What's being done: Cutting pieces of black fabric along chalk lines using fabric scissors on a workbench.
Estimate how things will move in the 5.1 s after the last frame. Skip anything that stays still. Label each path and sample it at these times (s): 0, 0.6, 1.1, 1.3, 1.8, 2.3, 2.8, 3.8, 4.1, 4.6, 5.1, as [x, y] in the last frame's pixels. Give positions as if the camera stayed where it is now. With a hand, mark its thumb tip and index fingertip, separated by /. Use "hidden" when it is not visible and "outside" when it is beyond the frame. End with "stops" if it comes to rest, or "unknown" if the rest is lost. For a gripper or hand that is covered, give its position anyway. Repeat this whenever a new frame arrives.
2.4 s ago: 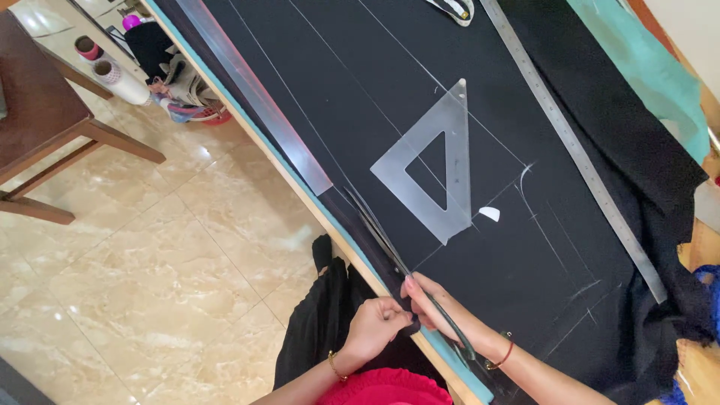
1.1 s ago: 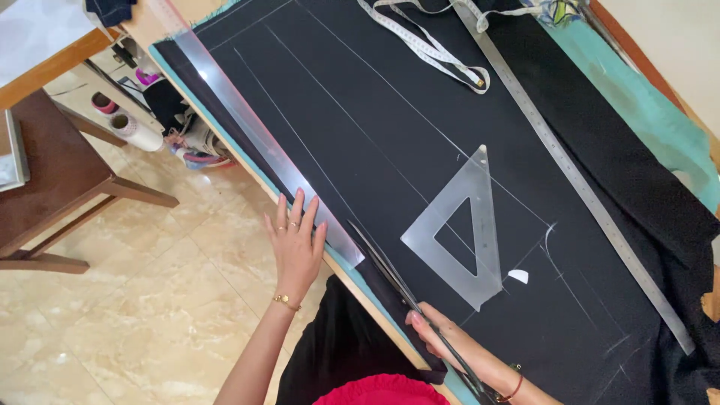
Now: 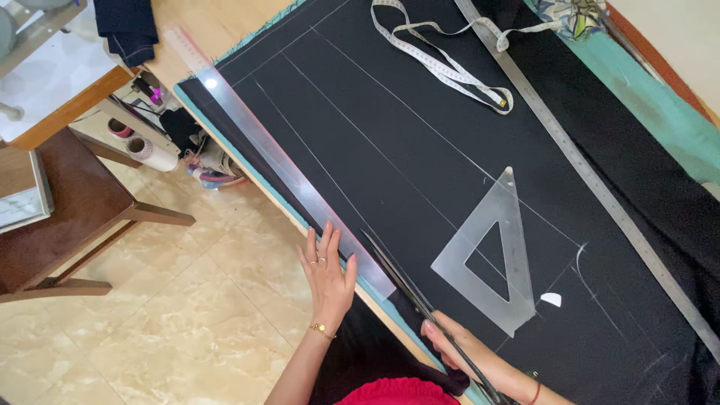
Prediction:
large fabric scissors: [423, 309] [418, 296] [420, 299] [419, 299] [414, 286] [403, 267] [392, 252] [380, 225] [366, 209] [359, 191] [352, 180]
left hand: [353, 256]/[338, 230] [355, 251]/[345, 232] [352, 247]/[344, 227] [352, 248]/[340, 223] [358, 250]/[340, 221] [363, 252]/[343, 220] [365, 255]/[344, 219] [303, 169]/[289, 140] [305, 170]/[289, 140] stops
right hand: [427, 322]/[430, 342] [425, 312]/[424, 329] [425, 313]/[425, 329] [422, 317]/[423, 330] [420, 297]/[419, 317] [403, 278]/[405, 296] [391, 260]/[397, 281] [383, 235]/[386, 258] [369, 216]/[372, 239] [360, 197]/[366, 222] [352, 183]/[360, 210]

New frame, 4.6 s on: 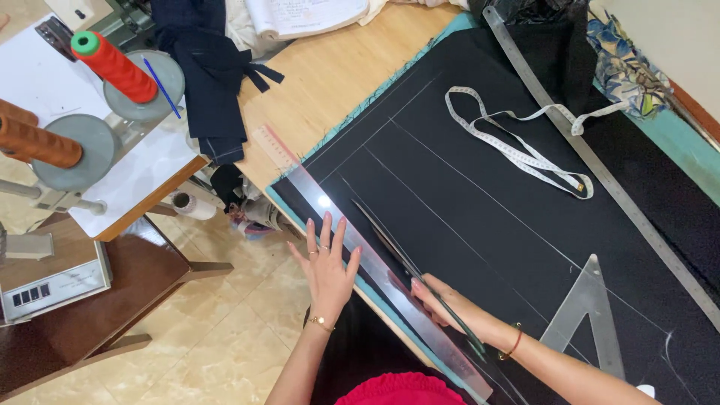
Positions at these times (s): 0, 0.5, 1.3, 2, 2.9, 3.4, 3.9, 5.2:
large fabric scissors: [413, 271] [405, 259] [390, 241] [389, 242] [390, 227] [390, 226] [384, 222] outside
long clear plastic ruler: [368, 260] [368, 260] [368, 260] [368, 260] [368, 260] [368, 260] [368, 260] [410, 349]
left hand: [358, 248]/[343, 219] [359, 249]/[344, 219] [361, 250]/[345, 221] [361, 251]/[345, 222] [362, 252]/[345, 224] [365, 253]/[347, 224] [368, 257]/[351, 228] [385, 334]/[410, 312]
right hand: [416, 280]/[420, 303] [407, 265]/[413, 289] [393, 247]/[394, 273] [395, 247]/[400, 273] [389, 229]/[399, 252] [388, 230]/[395, 248] [384, 225]/[395, 246] outside

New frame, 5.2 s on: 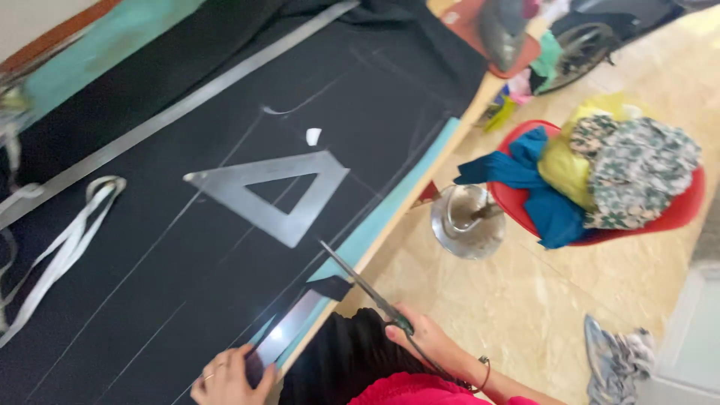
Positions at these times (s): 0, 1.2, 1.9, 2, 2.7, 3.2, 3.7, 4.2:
large fabric scissors: [382, 304] [347, 308] [303, 393] [294, 404] outside outside outside outside
long clear plastic ruler: [281, 335] outside outside outside outside stops
black fabric offcut strip: [270, 349] outside outside outside outside outside outside outside
left hand: [269, 364]/[245, 339] outside outside outside outside outside outside outside
right hand: [389, 329]/[390, 319] [369, 332]/[362, 331] outside outside outside outside outside outside

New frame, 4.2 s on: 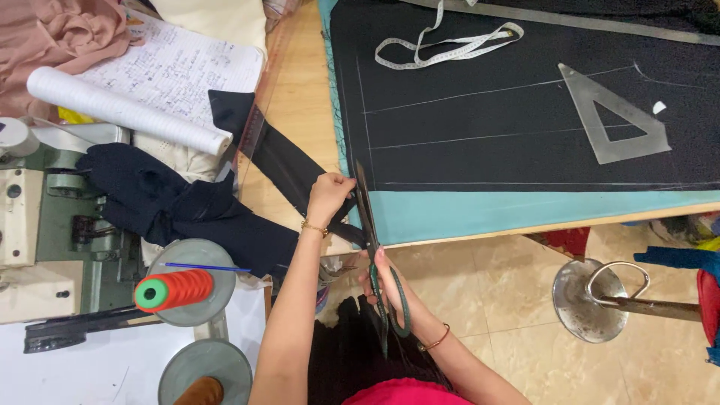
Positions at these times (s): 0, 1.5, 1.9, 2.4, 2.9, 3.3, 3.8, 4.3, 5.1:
large fabric scissors: [372, 245] [371, 237] [373, 227] [373, 219] [372, 203] [370, 185] [369, 177] [373, 176] [548, 347]
black fabric offcut strip: [286, 166] [288, 157] [290, 159] [292, 160] [289, 161] [291, 160] [293, 160] [295, 161] [351, 198]
left hand: [353, 180]/[349, 189] [355, 183]/[356, 189] [356, 184]/[355, 191] [357, 185]/[357, 192] [355, 189]/[356, 196] [357, 189]/[358, 195] [357, 189]/[357, 194] [358, 188]/[360, 194] [513, 247]/[514, 221]
right hand: [381, 250]/[360, 256] [378, 247]/[362, 266] [381, 236]/[364, 255] [379, 220]/[364, 246] [380, 202]/[365, 228] [379, 187]/[362, 215] [375, 178]/[363, 206] [379, 173]/[370, 204] [554, 367]/[526, 357]

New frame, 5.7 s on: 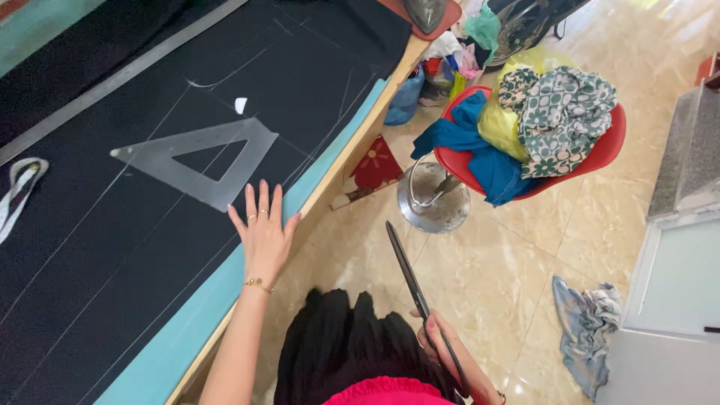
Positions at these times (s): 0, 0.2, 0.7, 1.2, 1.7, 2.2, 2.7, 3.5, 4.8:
large fabric scissors: [422, 307] [420, 286] [412, 196] [435, 166] [440, 133] [430, 135] [400, 117] [416, 108] [407, 122]
left hand: [298, 216]/[276, 188] [317, 186]/[298, 159] [392, 135]/[388, 114] [396, 99]/[383, 94] [334, 92]/[319, 70] [350, 132]/[328, 108] [368, 131]/[349, 107] [370, 126]/[363, 110] [364, 108]/[362, 105]
right hand: [428, 319]/[410, 317] [427, 295]/[410, 294] [420, 199]/[404, 204] [442, 169]/[427, 174] [450, 139]/[437, 149] [441, 135]/[422, 146] [405, 116]/[396, 135] [429, 104]/[415, 117] [420, 128]/[415, 138]

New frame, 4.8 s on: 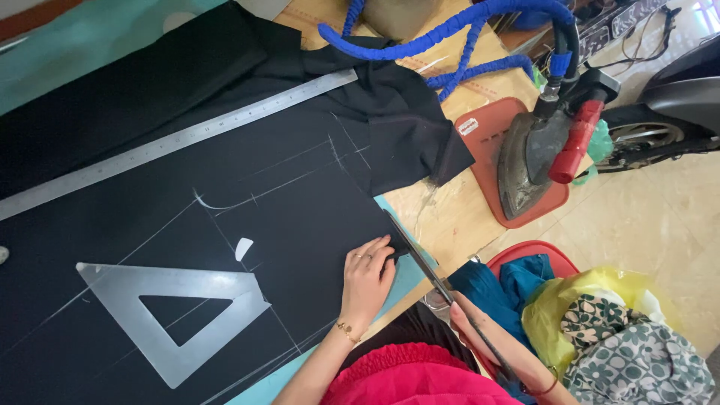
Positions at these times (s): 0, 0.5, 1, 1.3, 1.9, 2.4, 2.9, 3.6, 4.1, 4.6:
large fabric scissors: [439, 286] [440, 287] [438, 259] [415, 218] [419, 142] [409, 107] [403, 95] [388, 106] [378, 108] [367, 109]
left hand: [390, 259]/[389, 253] [391, 259]/[390, 252] [398, 259]/[393, 251] [397, 258]/[392, 246] [359, 191]/[338, 174] [362, 184]/[342, 167] [364, 180]/[343, 161] [365, 176]/[343, 157] stops
right hand: [450, 312]/[441, 308] [451, 310]/[439, 312] [446, 279]/[438, 283] [424, 226]/[408, 229] [433, 148]/[441, 158] [432, 113]/[409, 104] [426, 98]/[405, 96] [415, 109]/[392, 104] [401, 111]/[384, 107] [385, 113]/[375, 113]

